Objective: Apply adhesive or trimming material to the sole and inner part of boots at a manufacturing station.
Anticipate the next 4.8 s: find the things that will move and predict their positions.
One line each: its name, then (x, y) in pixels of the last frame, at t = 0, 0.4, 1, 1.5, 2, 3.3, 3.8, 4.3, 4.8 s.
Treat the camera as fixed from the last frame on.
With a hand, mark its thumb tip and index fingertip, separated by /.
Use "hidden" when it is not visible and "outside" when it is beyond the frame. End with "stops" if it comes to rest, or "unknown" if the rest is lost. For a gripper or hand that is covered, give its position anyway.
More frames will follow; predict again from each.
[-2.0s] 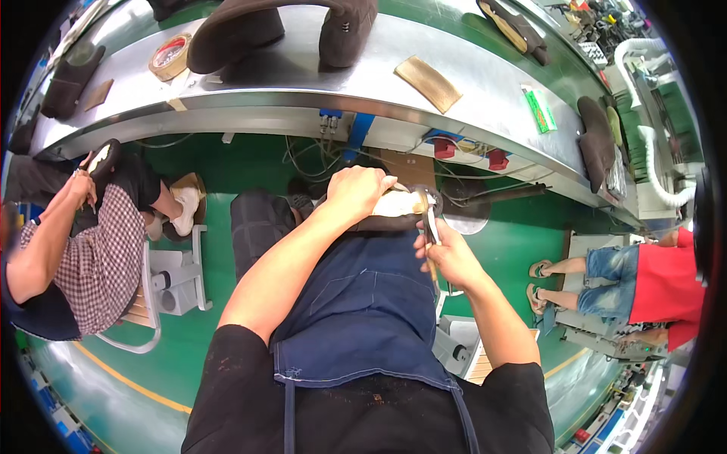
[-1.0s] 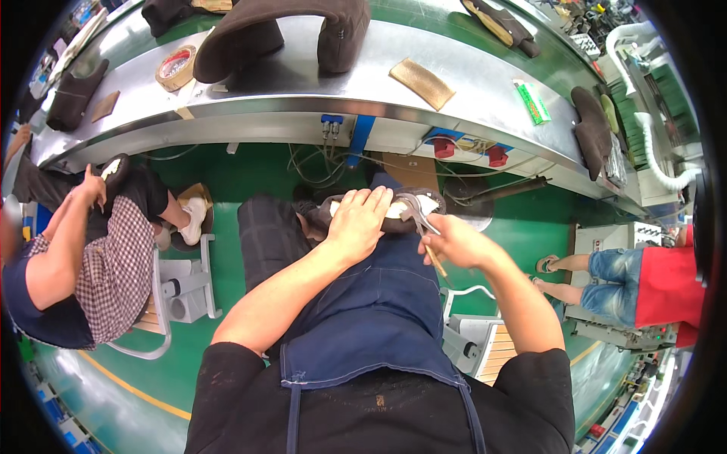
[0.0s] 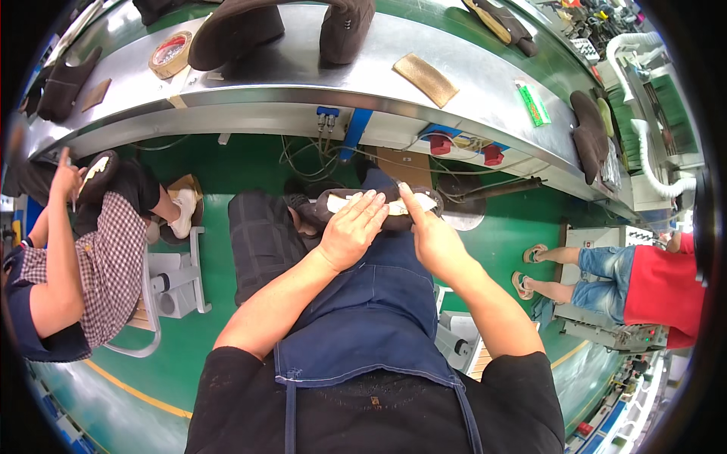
short brown suede boot: (392, 212) (385, 211) (360, 211) (361, 209) (361, 211) (382, 204) (380, 198) (276, 167) (298, 261)
yellow-handled lasting pliers: (407, 195) (391, 189) (368, 184) (357, 187) (357, 187) (482, 110) (482, 106) (497, 124) (497, 124)
left hand: (376, 224)/(384, 206) (378, 229)/(378, 219) (359, 227)/(340, 193) (351, 231)/(339, 179) (348, 231)/(342, 186) (356, 208)/(364, 180) (352, 223)/(359, 174) (262, 243)/(221, 164) (248, 237)/(295, 221)
right hand: (418, 228)/(405, 188) (415, 229)/(397, 186) (392, 225)/(375, 178) (385, 226)/(367, 182) (384, 225)/(367, 182) (489, 125)/(497, 105) (482, 134)/(488, 111) (331, 236)/(321, 187) (336, 296)/(323, 288)

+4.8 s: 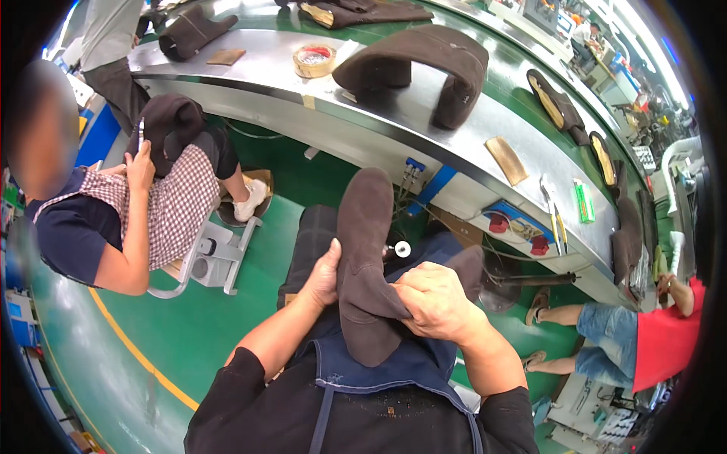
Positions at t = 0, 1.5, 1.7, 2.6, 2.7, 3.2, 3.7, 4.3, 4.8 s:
short brown suede boot: (369, 272) (396, 273) (398, 276) (402, 270) (403, 268) (399, 259) (401, 255) (410, 261) (406, 264)
left hand: (329, 238)/(368, 243) (379, 249)/(405, 258) (377, 262)/(398, 253) (393, 273)/(404, 266) (391, 266)/(402, 265) (376, 252)/(398, 260) (374, 246)/(399, 273) (380, 250)/(404, 263) (378, 251)/(399, 269)
right hand: (396, 307)/(392, 295) (423, 276)/(427, 258) (414, 288)/(424, 269) (394, 302)/(391, 267) (394, 294)/(390, 262) (391, 279)/(388, 253) (312, 82)/(313, 75) (323, 69)/(323, 65) (320, 64)/(325, 60)

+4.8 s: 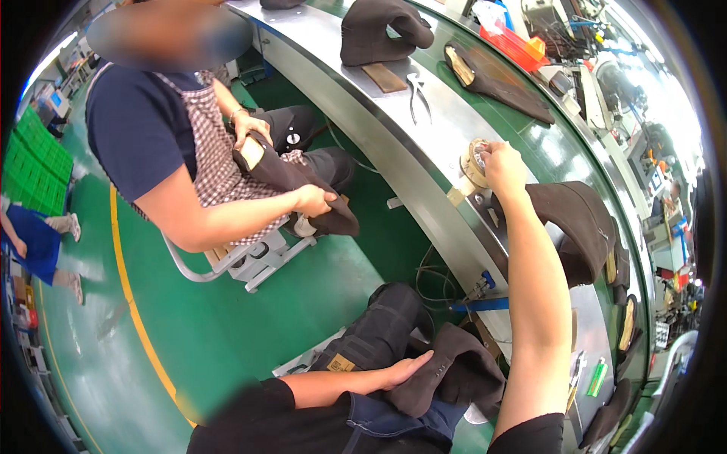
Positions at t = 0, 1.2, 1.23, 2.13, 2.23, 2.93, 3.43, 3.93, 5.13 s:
short brown suede boot: (445, 372) (448, 371) (448, 372) (446, 373) (448, 371) (442, 369) (447, 364) (448, 363) (542, 435)
yellow-handled lasting pliers: (575, 380) (575, 380) (575, 380) (575, 380) (575, 380) (575, 380) (452, 392) (448, 393) outside
left hand: (428, 351)/(436, 373) (438, 354)/(442, 375) (439, 354)/(441, 373) (439, 359)/(437, 374) (437, 358)/(436, 373) (429, 352)/(430, 376) (428, 349)/(432, 369) (434, 355)/(436, 370) (538, 415)/(545, 389)
right hand: (482, 154)/(487, 152) (463, 400)/(464, 395) (461, 400)/(461, 396) (450, 403)/(457, 404) (447, 403)/(456, 403) (563, 399)/(578, 383) (467, 416)/(463, 394) (460, 415)/(459, 394) (541, 453)/(558, 415)

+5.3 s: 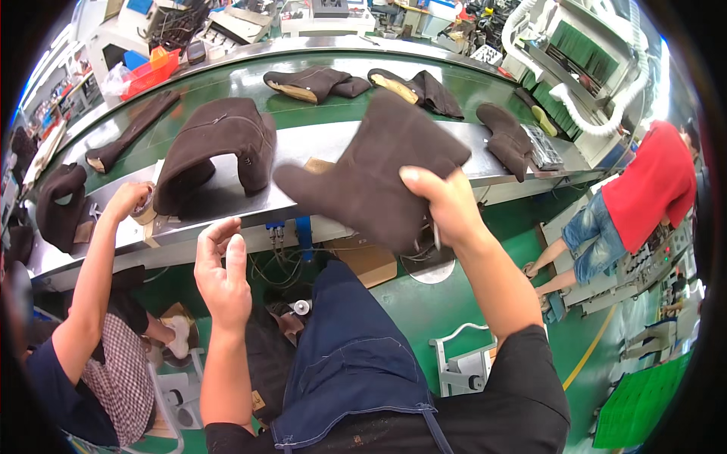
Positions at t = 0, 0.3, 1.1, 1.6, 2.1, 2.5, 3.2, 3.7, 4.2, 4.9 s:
short brown suede boot: (381, 170) (351, 108) (331, 131) stops
tall brown suede zip boot: (218, 142) (218, 142) (201, 149) (220, 161) (243, 301) (258, 312) (326, 315) (375, 303) (368, 318) (364, 314)
yellow-handled lasting pliers: (436, 235) (408, 204) (370, 165) (372, 168) stops
left hand: (240, 240)/(233, 223) (247, 219)/(232, 206) (242, 142)/(233, 147) (234, 162)/(239, 153) (301, 341)/(242, 275) (280, 329)/(255, 302) (321, 341)/(318, 313) (358, 369)/(341, 345) (359, 369)/(332, 356) (350, 364)/(330, 351)
right hand: (402, 174)/(392, 143) (323, 142)/(338, 134) (368, 181)/(370, 152) (320, 166)/(299, 107) (318, 341)/(298, 261) (308, 367)/(304, 308) (363, 253)/(350, 269) (381, 263)/(377, 261) (383, 280)/(391, 287) (371, 278)/(380, 285)

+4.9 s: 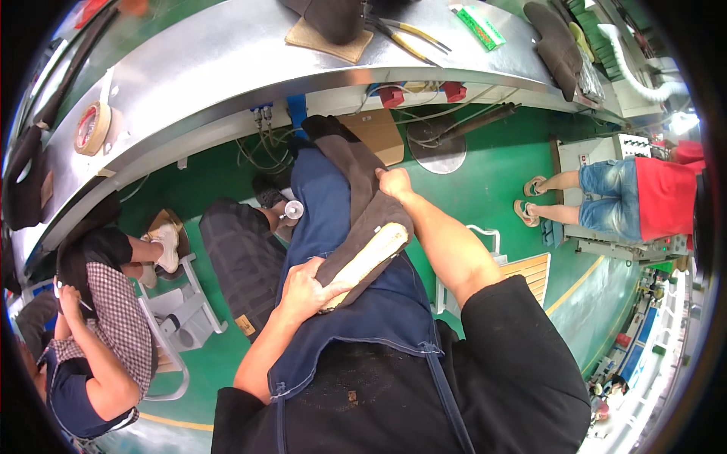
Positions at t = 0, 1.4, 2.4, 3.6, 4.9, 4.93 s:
short brown suede boot: (332, 16) (332, 16) outside (222, 46) stops
tall brown suede zip boot: (366, 216) (247, 268) (259, 255) (243, 247) (257, 238) (257, 239)
tan rubber pad: (328, 44) (328, 44) (328, 44) (329, 40) (327, 245) (327, 247)
left hand: (350, 287)/(326, 267) (259, 252)/(274, 235) (264, 249)/(284, 231) (247, 230)/(280, 222) (289, 242)/(303, 237) (289, 243)/(302, 237)
right hand: (374, 168)/(383, 175) (273, 225)/(262, 217) (321, 11)/outside (314, 14)/(337, 14) (306, 216)/(291, 227) (306, 217)/(290, 226)

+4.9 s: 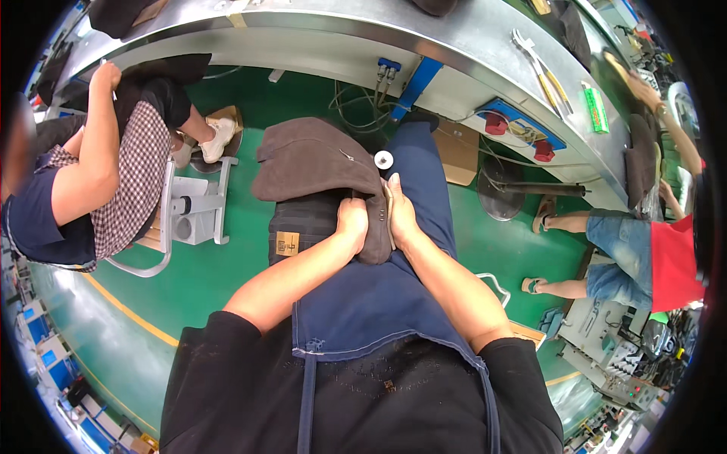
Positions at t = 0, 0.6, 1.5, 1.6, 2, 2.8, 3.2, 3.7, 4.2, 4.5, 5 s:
tall brown suede zip boot: (329, 170) (336, 173) (322, 178) (322, 176) (340, 141) (335, 142) (348, 142) (337, 142) (337, 137) stops
tan rubber pad: (389, 213) (389, 209) (403, 203) (403, 203) (392, 201) (393, 200) (390, 168) (398, 117) hidden hidden hidden
left hand: (358, 190)/(369, 194) (361, 177)/(370, 174) (380, 177)/(391, 182) (380, 177)/(387, 182) (363, 169)/(381, 177) (372, 161)/(390, 163) (369, 142)/(387, 139) (362, 150)/(371, 160) (363, 151)/(378, 156) (364, 152)/(380, 157) (365, 153)/(383, 153)
right hand: (397, 173)/(370, 176) (397, 175)/(378, 173) (409, 164)/(382, 175) (412, 164)/(384, 175) (404, 155)/(373, 170) (406, 153)/(384, 162) (394, 101)/(375, 103) (348, 10)/(365, 44) outside outside outside

